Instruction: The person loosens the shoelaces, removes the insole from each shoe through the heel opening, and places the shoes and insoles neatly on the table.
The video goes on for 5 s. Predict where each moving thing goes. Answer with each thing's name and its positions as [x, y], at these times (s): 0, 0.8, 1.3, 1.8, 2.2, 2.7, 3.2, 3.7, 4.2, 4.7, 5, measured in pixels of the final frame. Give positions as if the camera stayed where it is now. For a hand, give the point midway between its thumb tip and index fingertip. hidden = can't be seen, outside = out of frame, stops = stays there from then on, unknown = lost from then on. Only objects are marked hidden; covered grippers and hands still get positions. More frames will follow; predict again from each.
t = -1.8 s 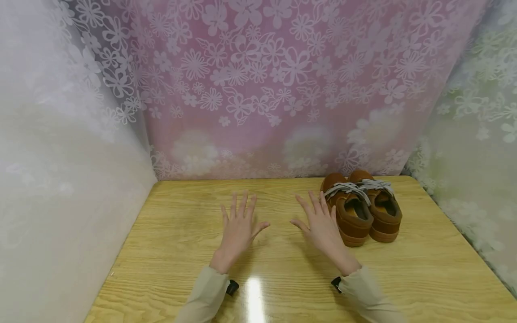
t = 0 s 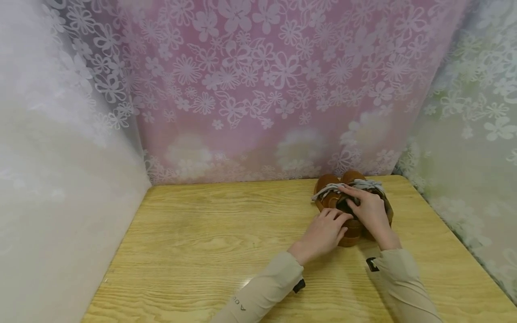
brown suede shoe: [337, 210] [329, 214] [325, 216] [320, 221] [321, 220] [319, 221] [312, 225] [303, 228] [294, 231] [285, 233] [280, 234]
grey shoelace: [330, 188] [326, 193] [325, 195] [324, 201] [329, 209] [328, 210] [321, 216] [312, 219] [301, 222] [291, 226] [285, 227]
yellow insole: hidden hidden [323, 222] [313, 226] [313, 225] [310, 226] [300, 229] [292, 230] [280, 231] [269, 233] [263, 233]
left hand: [354, 222] [338, 226] [327, 230] [313, 228] [319, 218] [317, 220] [307, 221] [294, 216] [281, 213] [272, 213] [266, 213]
right hand: [348, 193] [339, 198] [334, 203] [327, 211] [345, 199] [346, 208] [338, 214] [331, 219] [322, 227] [313, 231] [307, 232]

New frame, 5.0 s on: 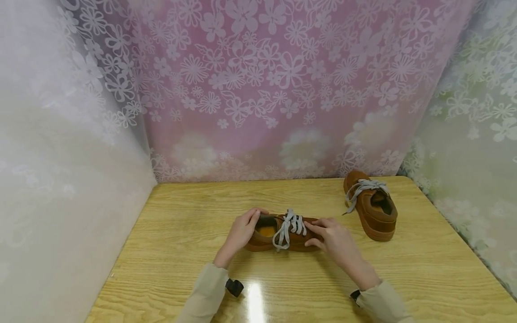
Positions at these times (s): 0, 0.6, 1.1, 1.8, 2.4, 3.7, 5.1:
left hand: [270, 212] [269, 213] [270, 214] [288, 227] [284, 218] [260, 211] [272, 221]
right hand: [310, 231] [301, 220] [297, 223] unknown

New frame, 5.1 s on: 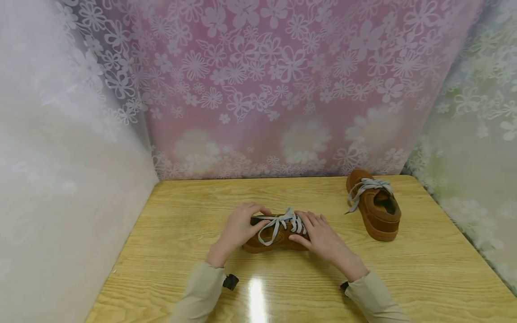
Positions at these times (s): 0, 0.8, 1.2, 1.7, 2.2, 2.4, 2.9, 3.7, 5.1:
left hand: [275, 218] [251, 210] [236, 205] [247, 209] [285, 220] [280, 210] [282, 196] [293, 226] [303, 230]

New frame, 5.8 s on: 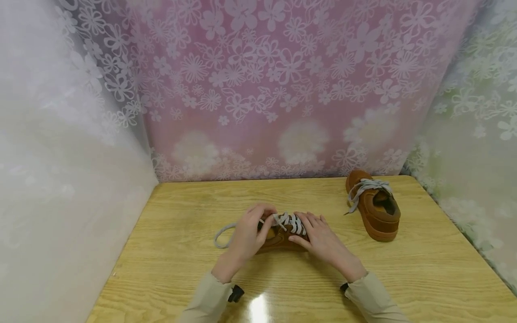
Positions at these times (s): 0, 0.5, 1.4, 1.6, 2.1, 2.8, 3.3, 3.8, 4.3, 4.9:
left hand: [282, 215] [282, 219] [263, 199] [283, 215] [272, 211] [261, 215] [266, 201] [294, 193] [282, 197] [289, 206]

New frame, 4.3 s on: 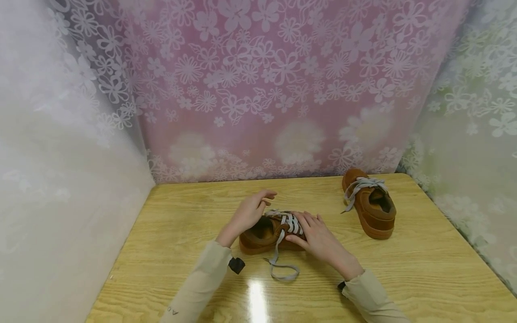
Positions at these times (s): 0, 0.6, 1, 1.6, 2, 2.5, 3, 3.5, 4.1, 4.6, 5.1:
left hand: [279, 197] [286, 206] [284, 208] [276, 218] [272, 225] [274, 230] [275, 226] [277, 225] [276, 228] [274, 234] [275, 233]

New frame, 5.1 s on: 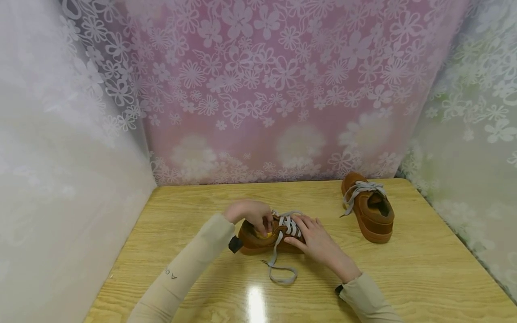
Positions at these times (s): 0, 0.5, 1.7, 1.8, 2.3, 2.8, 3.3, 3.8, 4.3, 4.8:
yellow insole: [264, 234] [264, 231] [260, 227] [258, 227] [253, 226] [254, 228] [252, 228] [246, 227] [240, 226] [229, 221]
left hand: [274, 234] [273, 228] [266, 218] [260, 217] [254, 207] [268, 233] [263, 234] [257, 233] [257, 231] [241, 224]

